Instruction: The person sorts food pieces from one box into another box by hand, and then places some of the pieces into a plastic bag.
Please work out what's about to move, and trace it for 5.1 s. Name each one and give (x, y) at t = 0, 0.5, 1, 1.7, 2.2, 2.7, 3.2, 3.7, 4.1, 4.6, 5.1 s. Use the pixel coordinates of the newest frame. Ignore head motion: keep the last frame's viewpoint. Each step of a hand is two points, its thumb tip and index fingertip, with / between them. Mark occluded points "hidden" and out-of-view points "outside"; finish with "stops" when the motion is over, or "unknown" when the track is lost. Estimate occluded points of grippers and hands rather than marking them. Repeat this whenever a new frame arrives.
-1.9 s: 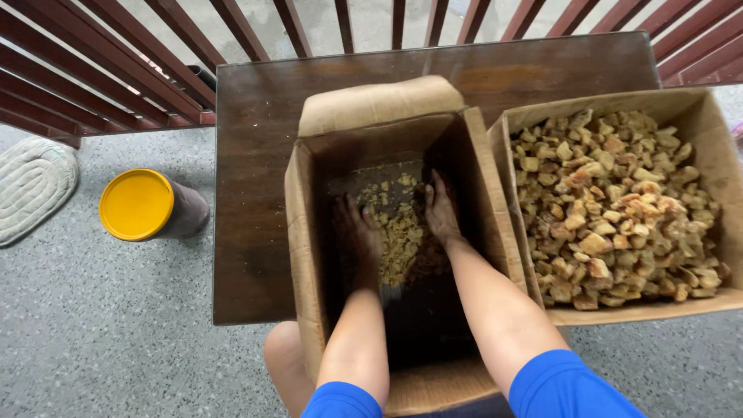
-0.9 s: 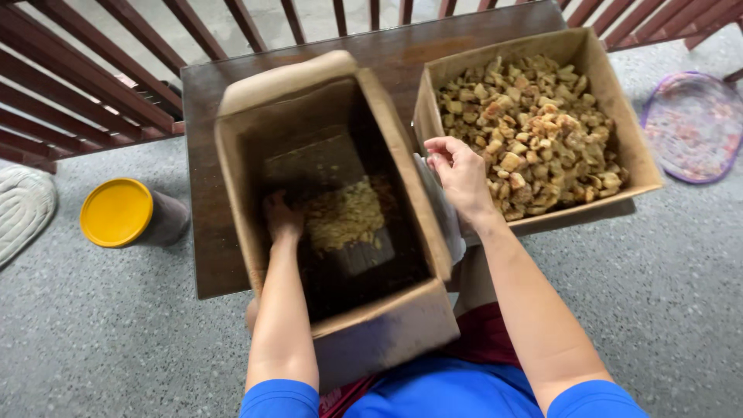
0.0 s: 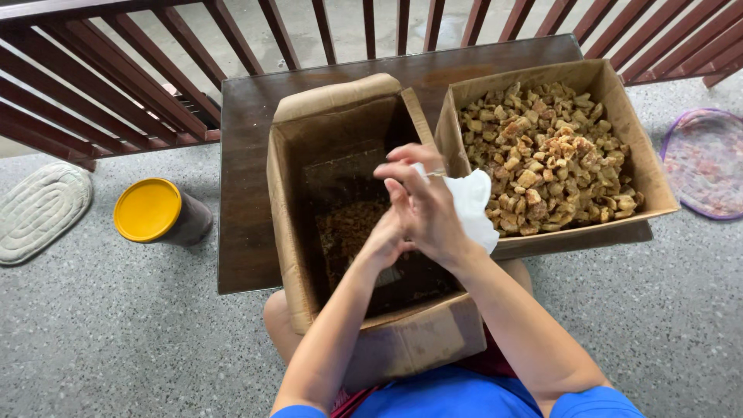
white plastic bag: (471, 209) (501, 175) (486, 234) (409, 150) (385, 182) (366, 187) (345, 103) (352, 167) (359, 165) (354, 163) (350, 163)
nearly empty cardboard box with open flaps: (362, 226) (363, 218) (351, 214) (375, 223) stops
left hand: (422, 213)/(425, 204) (473, 275)/(446, 228) (454, 282)/(427, 225) (443, 267)/(430, 243) (340, 190)/(332, 178) (330, 209)/(314, 185) (308, 166)/(307, 153) (314, 190)/(303, 163) (325, 189)/(310, 160) (324, 193)/(324, 157) (324, 200)/(318, 158)
right hand: (388, 187)/(397, 160) (510, 201)/(506, 187) (523, 250)/(513, 232) (449, 110)/(425, 126) (435, 171)/(445, 167) (432, 188)/(417, 174) (412, 143)/(395, 113) (404, 161)/(401, 132) (373, 254)/(368, 209) (372, 251)/(362, 226) (365, 206)/(360, 198)

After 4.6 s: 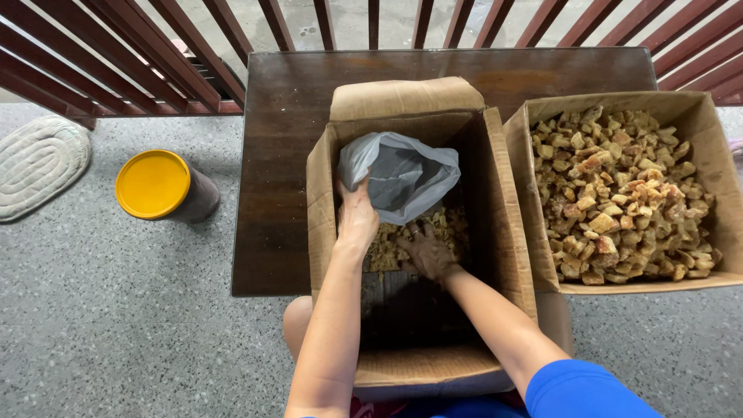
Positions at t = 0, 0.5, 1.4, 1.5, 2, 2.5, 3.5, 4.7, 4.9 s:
heap of small golden food crumbs: (392, 245) (402, 247) (398, 244) (396, 247) (406, 237) (407, 247) (394, 241) (411, 236) (395, 240)
left hand: (361, 205)/(366, 165) (359, 210)/(357, 164) (363, 215)/(361, 168) (364, 215)/(362, 171) (364, 213)/(359, 170) (365, 215)/(359, 167) (377, 182)/(336, 147) (375, 188)/(340, 146) (372, 189)/(336, 146)
right hand: (403, 268)/(393, 239) (408, 226)/(400, 214) (412, 237)/(452, 215) (396, 239)/(438, 212) (388, 257)/(389, 231) (406, 212)/(407, 202) (399, 240)/(402, 223) (377, 259)/(370, 246) (418, 311)/(420, 309)

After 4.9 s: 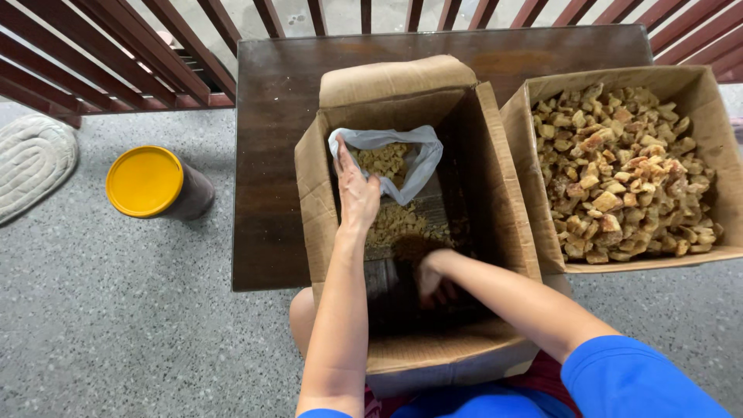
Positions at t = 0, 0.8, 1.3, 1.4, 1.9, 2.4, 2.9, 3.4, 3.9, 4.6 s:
white plastic bag: (389, 161) (390, 156) (388, 163) (391, 160) (389, 160) (391, 157) (395, 161) (396, 122) (393, 85) (404, 98)
heap of small golden food crumbs: (397, 226) (401, 221) (410, 225) (410, 225) (410, 225) (418, 218) (422, 217) (402, 216) (402, 216) (406, 210)
left hand: (372, 175)/(334, 131) (370, 178)/(335, 130) (371, 177)/(334, 133) (371, 177)/(334, 133) (370, 179)/(332, 133) (369, 176)/(332, 131) (373, 178)/(337, 131) (386, 126)/(337, 78) (382, 87)/(332, 22) (395, 113)/(366, 37)
right hand: (421, 298)/(423, 296) (445, 259)/(450, 259) (441, 312)/(445, 310) (418, 302)/(418, 298) (412, 320)/(420, 320) (374, 251)/(371, 251) (378, 241)/(375, 233) (429, 190)/(448, 170) (424, 155)/(439, 133) (361, 210)/(355, 198)

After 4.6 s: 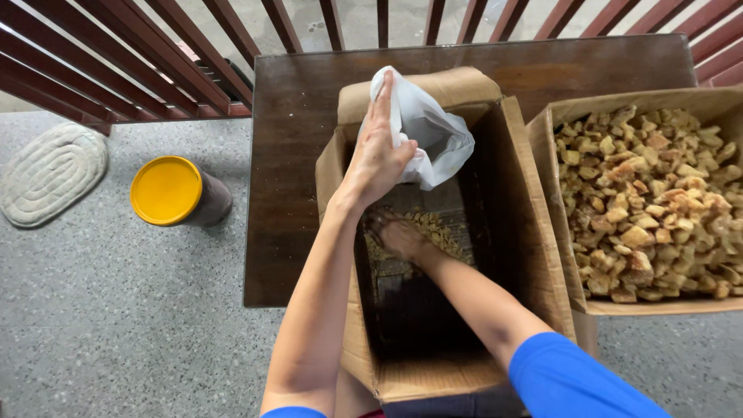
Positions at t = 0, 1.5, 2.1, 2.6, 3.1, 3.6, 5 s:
white plastic bag: (425, 130) (407, 184) (412, 173) stops
heap of small golden food crumbs: (423, 236) (410, 249) (411, 252) (404, 251) (408, 256) (412, 246) (411, 248)
left hand: (414, 144)/(387, 67) (372, 221)/(372, 159) (378, 193)/(358, 135) (387, 189)/(357, 136) (389, 189)/(358, 137) stops
right hand: (375, 231)/(369, 218) (413, 216)/(408, 208) (455, 216)/(467, 210) (409, 275)/(427, 240) (382, 249)/(381, 232) (374, 277)/(369, 259) (402, 275)/(392, 267)

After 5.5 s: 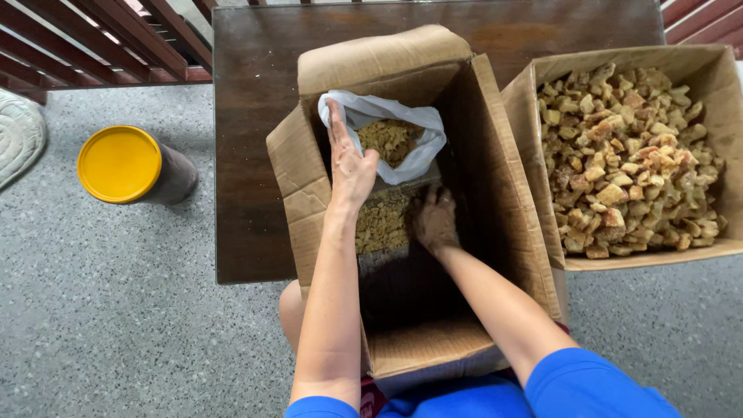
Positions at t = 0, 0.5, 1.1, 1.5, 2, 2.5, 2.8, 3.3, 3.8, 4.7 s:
heap of small golden food crumbs: (383, 223) (378, 220) (368, 233) (368, 223) (385, 213) (372, 141) (377, 135) stops
left hand: (369, 152)/(325, 94) (369, 153)/(325, 97) (370, 154)/(328, 98) (369, 156)/(328, 99) (353, 169)/(332, 104) (349, 164)/(322, 104) (354, 157)/(315, 100) (364, 157)/(323, 102) stops
right hand: (422, 199)/(436, 178) (397, 226)/(421, 196) (359, 260)/(353, 218) (360, 241)/(355, 228) (384, 220)/(382, 204) (357, 126)/(364, 123) (376, 171)/(374, 161) (380, 209)/(392, 186) (360, 266)/(355, 255) (385, 258)/(377, 255)

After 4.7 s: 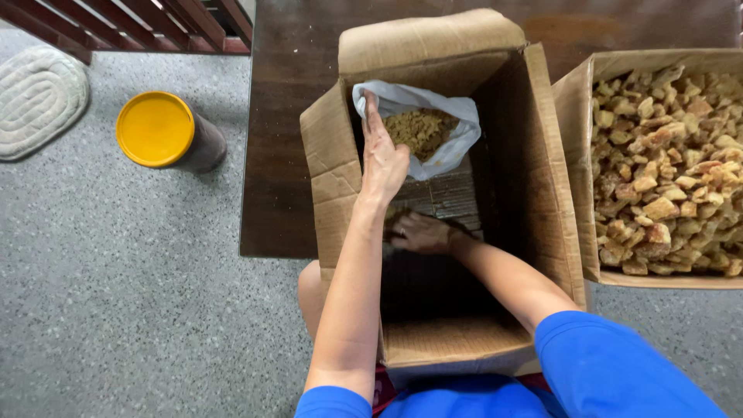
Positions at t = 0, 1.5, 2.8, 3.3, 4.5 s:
right hand: (405, 254)/(397, 250) (408, 204)/(408, 191) (393, 230)/(397, 196) (377, 218)/(375, 211) (390, 126)/(395, 114)

